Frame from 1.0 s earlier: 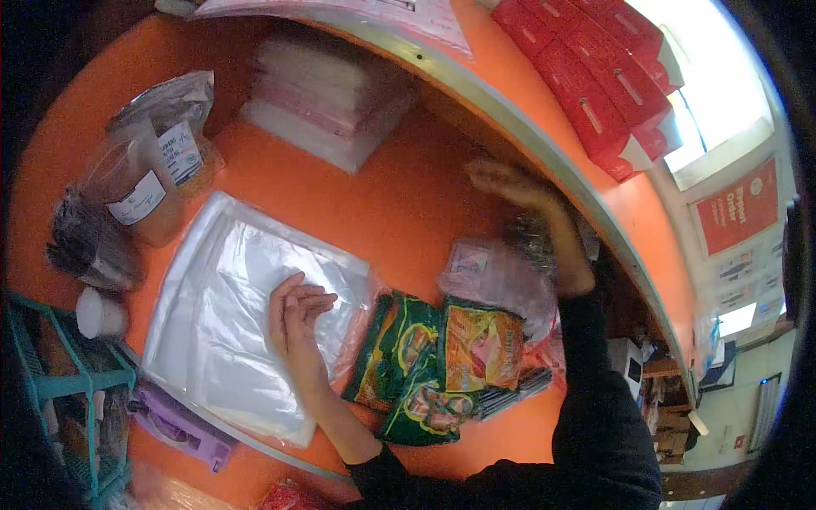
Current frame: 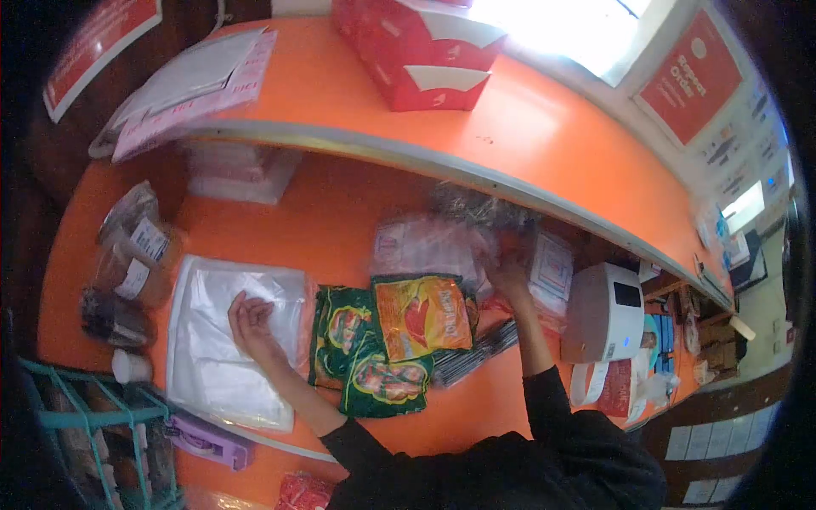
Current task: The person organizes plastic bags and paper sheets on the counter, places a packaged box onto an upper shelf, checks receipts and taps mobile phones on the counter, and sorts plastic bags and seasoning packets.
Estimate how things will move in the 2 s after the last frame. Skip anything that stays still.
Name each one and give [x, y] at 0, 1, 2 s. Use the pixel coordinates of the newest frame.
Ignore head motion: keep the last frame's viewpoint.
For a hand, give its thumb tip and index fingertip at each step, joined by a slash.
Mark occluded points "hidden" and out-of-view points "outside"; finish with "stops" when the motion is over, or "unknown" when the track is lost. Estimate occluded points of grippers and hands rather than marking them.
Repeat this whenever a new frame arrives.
clear knotted bag of dark packets: [478, 207] [460, 178] [331, 224]
right hand: [480, 255]/[504, 234] [484, 159]/[497, 153] [374, 199]/[367, 188]

